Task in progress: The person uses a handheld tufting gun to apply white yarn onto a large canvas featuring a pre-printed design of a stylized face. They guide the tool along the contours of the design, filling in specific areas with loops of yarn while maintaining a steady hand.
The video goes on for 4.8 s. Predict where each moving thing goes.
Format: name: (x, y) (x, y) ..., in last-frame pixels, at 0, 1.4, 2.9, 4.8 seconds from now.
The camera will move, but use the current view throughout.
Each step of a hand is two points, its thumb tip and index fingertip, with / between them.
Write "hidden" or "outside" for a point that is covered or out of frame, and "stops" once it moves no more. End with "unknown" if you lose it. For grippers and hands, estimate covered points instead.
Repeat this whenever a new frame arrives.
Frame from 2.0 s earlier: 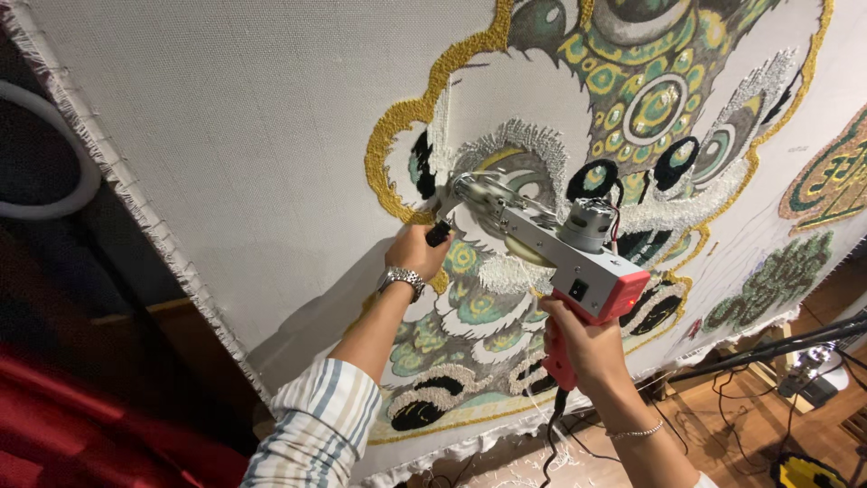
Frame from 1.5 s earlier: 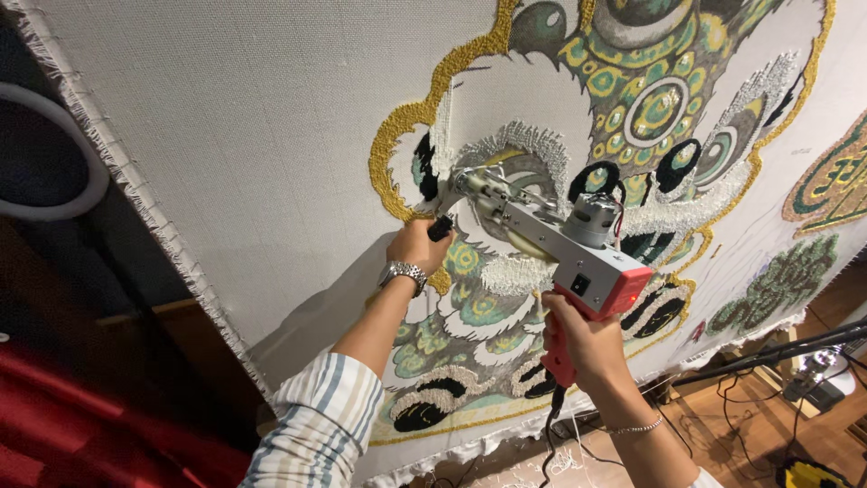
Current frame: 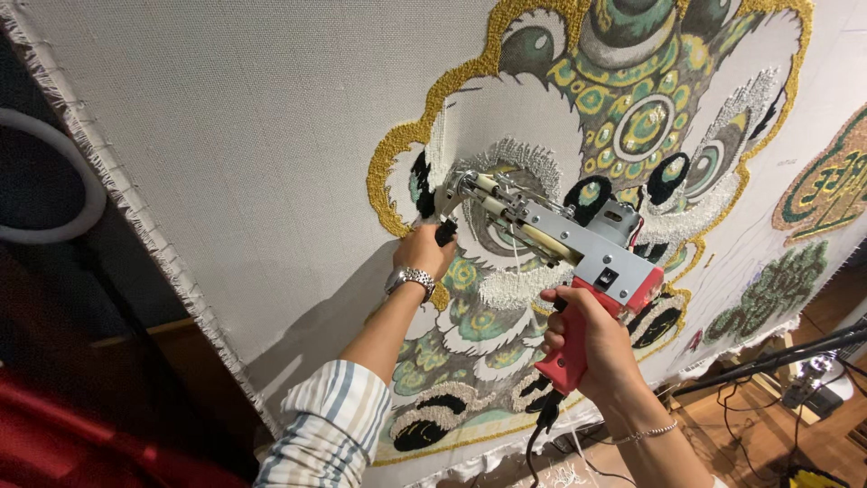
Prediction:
red and silver tufting gun: (576, 247) (680, 294) (699, 356) (497, 355)
white yarn strand: (519, 285) (552, 367) (565, 422) hidden
left hand: (454, 238)/(441, 240) (563, 282)/(564, 290) (574, 368)/(579, 367) (460, 372)/(453, 377)
right hand: (565, 290)/(546, 300) (705, 358)/(690, 347) (726, 415)/(687, 402) unknown

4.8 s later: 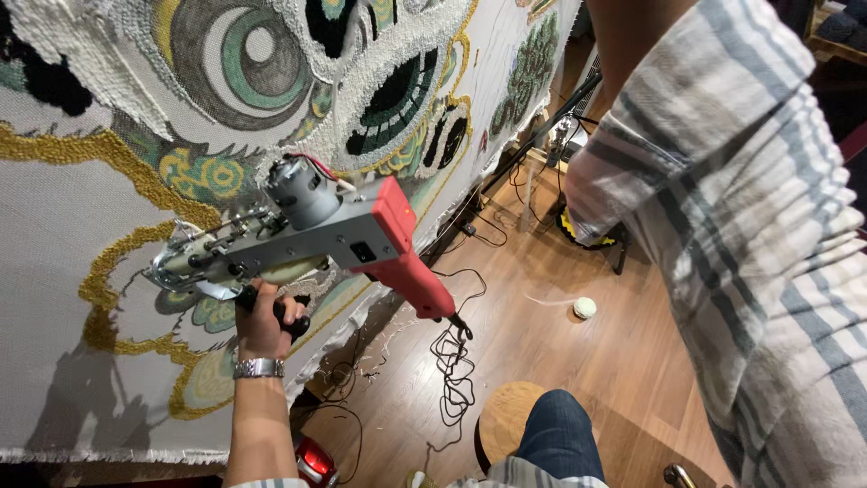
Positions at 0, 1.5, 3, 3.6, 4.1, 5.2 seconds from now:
red and silver tufting gun: (309, 244) (417, 214) (390, 192) (388, 191) (391, 193) (359, 187)
white yarn strand: hidden (330, 314) (306, 284) (306, 287) (306, 287) (293, 291)
left hand: (275, 282)/(270, 290) (321, 253)/(329, 251) (283, 214)/(278, 226) (282, 214)/(278, 227) (281, 222)/(284, 227) (256, 216)/(253, 226)

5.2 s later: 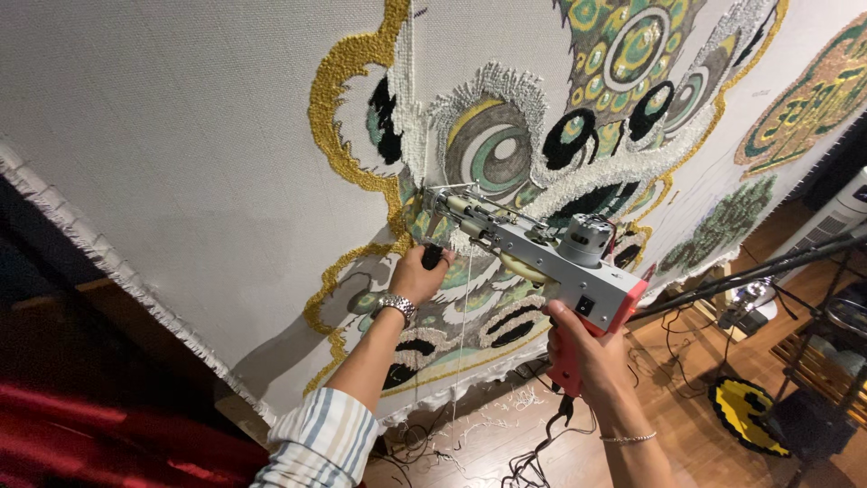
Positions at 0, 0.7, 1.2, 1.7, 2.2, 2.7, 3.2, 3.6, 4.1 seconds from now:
red and silver tufting gun: (555, 268) (526, 261) (530, 255) (535, 248) (538, 241) (539, 231) (546, 221) (550, 212) (552, 207)
white yarn strand: (462, 332) (452, 329) (455, 323) (453, 324) (476, 322) (481, 319) (482, 314) stops
left hand: (452, 257)/(442, 262) (423, 243)/(413, 262) (423, 235)/(412, 242) (423, 234)/(414, 242) (422, 221)/(412, 228) (420, 213)/(410, 220) (420, 206)/(409, 207) (422, 195)/(410, 201) (424, 190)/(414, 198)
right hand: (555, 305)/(553, 314) (515, 299)/(525, 307) (517, 294)/(521, 304) (519, 291)/(520, 297) (520, 282)/(526, 301) (522, 270)/(525, 285) (528, 261)/(530, 275) (531, 253)/(534, 270) (533, 247)/(537, 259)

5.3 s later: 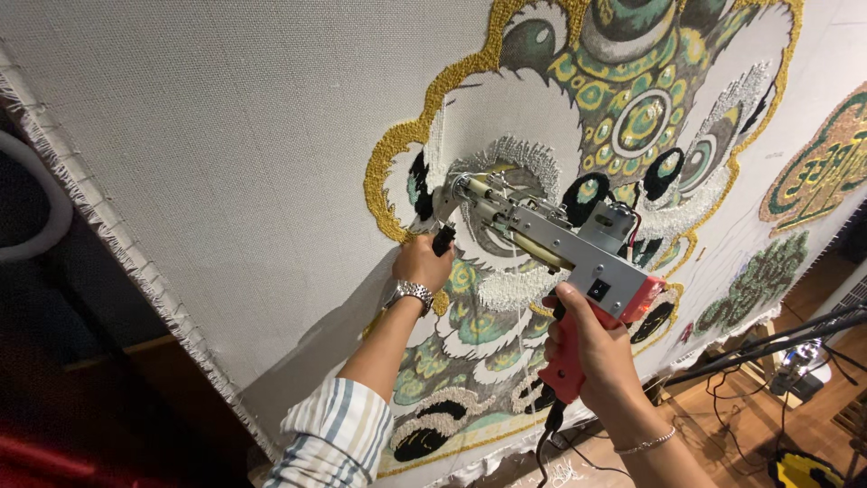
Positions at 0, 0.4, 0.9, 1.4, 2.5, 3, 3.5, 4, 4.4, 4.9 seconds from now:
red and silver tufting gun: (572, 253) (572, 249) (578, 245) (582, 240) (681, 279) (690, 284) (669, 293) (625, 303) (642, 295) (477, 277)
white yarn strand: (518, 339) (521, 338) (511, 340) (520, 322) (582, 366) (573, 363) (577, 377) (546, 393) (552, 387) (623, 436)
left hand: (451, 246)/(442, 256) (451, 245)/(445, 255) (453, 245)/(441, 244) (455, 240)/(441, 246) (564, 273)/(560, 275) (571, 276)/(570, 280) (560, 294)/(564, 293) (528, 320)/(536, 321) (532, 314)/(539, 318) (417, 320)/(426, 320)
right hand: (564, 291)/(561, 301) (563, 289)/(561, 299) (572, 279)/(561, 295) (579, 273)/(558, 300) (700, 336)/(674, 343) (717, 342)/(684, 343) (690, 345)/(675, 345) (718, 357)/(646, 340) (569, 421)/(569, 420) (830, 454)/(844, 473)

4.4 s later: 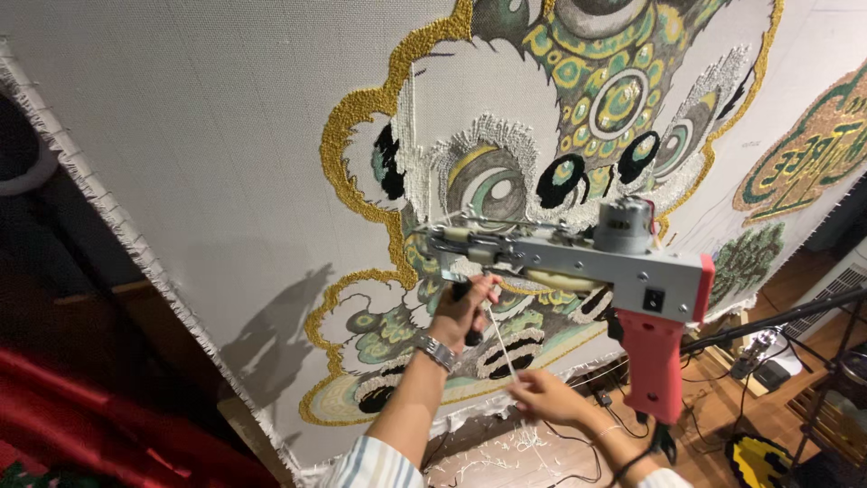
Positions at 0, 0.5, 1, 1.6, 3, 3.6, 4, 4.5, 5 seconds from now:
red and silver tufting gun: (593, 267) (438, 241) (443, 313) (428, 330) (597, 331) (581, 313) (563, 305) (557, 302) (545, 296)
white yarn strand: (504, 352) (567, 403) (655, 354) (558, 344) (470, 400) (461, 377) (452, 367) stops
left hand: (486, 279)/(495, 285) (374, 278)/(386, 279) (384, 336)/(395, 339) (366, 352)/(368, 360) (487, 339)/(491, 342) (487, 305)/(483, 302) (474, 294)/(470, 293) (472, 292)/(467, 291) (461, 285)/(454, 291)
right hand: (520, 387)/(522, 387) (766, 434)/(778, 453) (734, 30)/(657, 31) (559, 295)/(553, 290) (623, 370)/(605, 379) (595, 355)/(585, 362) (570, 339)/(566, 348) (564, 333)/(561, 346) (545, 326)/(550, 333)

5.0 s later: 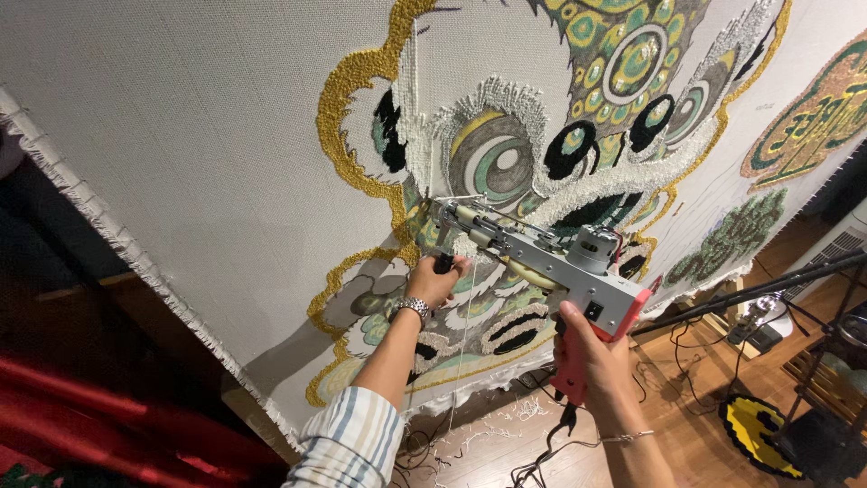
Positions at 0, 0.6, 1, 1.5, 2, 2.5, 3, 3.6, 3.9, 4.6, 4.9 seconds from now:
red and silver tufting gun: (561, 274) (531, 269) (529, 266) (532, 257) (536, 247) (536, 240) (539, 231) (540, 221) (537, 218) (546, 209) (554, 206)
white yarn strand: (463, 346) (442, 349) (451, 333) (449, 326) (467, 321) (452, 322) (457, 315) (468, 310) (454, 309) (466, 305) (490, 301)
left hand: (470, 263)/(461, 270) (427, 253)/(416, 252) (425, 250)/(416, 250) (424, 238)/(414, 239) (425, 227)/(414, 227) (424, 218)/(413, 214) (425, 211)/(415, 214) (426, 199)/(414, 201) (426, 197)/(415, 203) (423, 192)/(414, 193) (426, 186)/(415, 188)
right hand: (566, 307)/(569, 312) (518, 310)/(522, 318) (514, 309)/(518, 319) (516, 300)/(520, 312) (516, 289)/(519, 300) (519, 282)/(521, 291) (520, 276)/(523, 284) (521, 267)/(522, 276) (522, 264)/(525, 280) (526, 257)/(527, 267) (534, 247)/(532, 259)

